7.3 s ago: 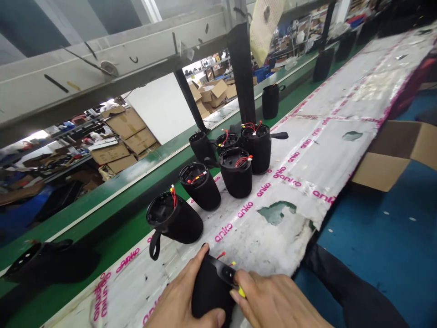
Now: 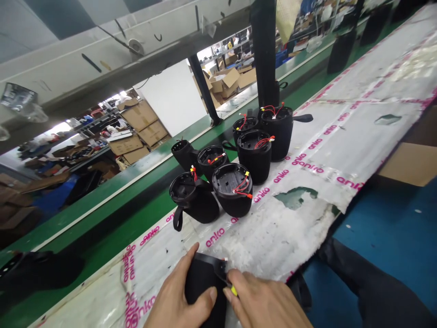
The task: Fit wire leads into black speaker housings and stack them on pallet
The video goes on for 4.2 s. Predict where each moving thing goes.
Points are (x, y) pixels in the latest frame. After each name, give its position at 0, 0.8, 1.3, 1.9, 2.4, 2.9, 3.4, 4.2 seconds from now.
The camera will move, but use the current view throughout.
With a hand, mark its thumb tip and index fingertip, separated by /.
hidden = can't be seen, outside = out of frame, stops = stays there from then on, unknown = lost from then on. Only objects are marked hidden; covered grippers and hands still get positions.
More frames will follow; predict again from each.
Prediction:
yellow-handled screwdriver: (233, 289) hidden hidden (230, 287) (226, 284) (220, 285) (215, 284) (222, 285)
black speaker housing: (206, 286) hidden hidden (197, 289) (201, 285) (201, 284) (193, 286) (176, 301)

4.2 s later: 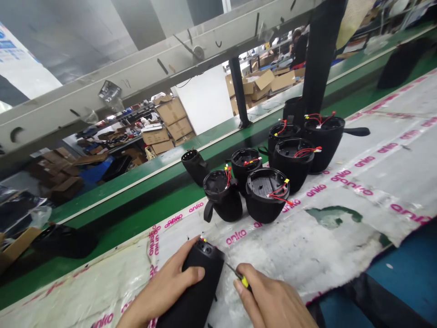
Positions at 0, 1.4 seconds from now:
yellow-handled screwdriver: (243, 281) (224, 267)
left hand: (198, 269)/(198, 239) (213, 279)/(206, 236)
right hand: (244, 282)/(239, 281) (237, 270)/(230, 270)

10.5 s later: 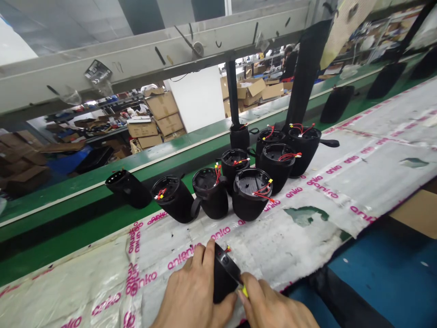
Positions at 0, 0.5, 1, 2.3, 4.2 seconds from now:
left hand: (220, 287)/(212, 241) (222, 287)/(213, 243) (220, 281)/(211, 241) (222, 287)/(211, 242) (221, 296)/(210, 245)

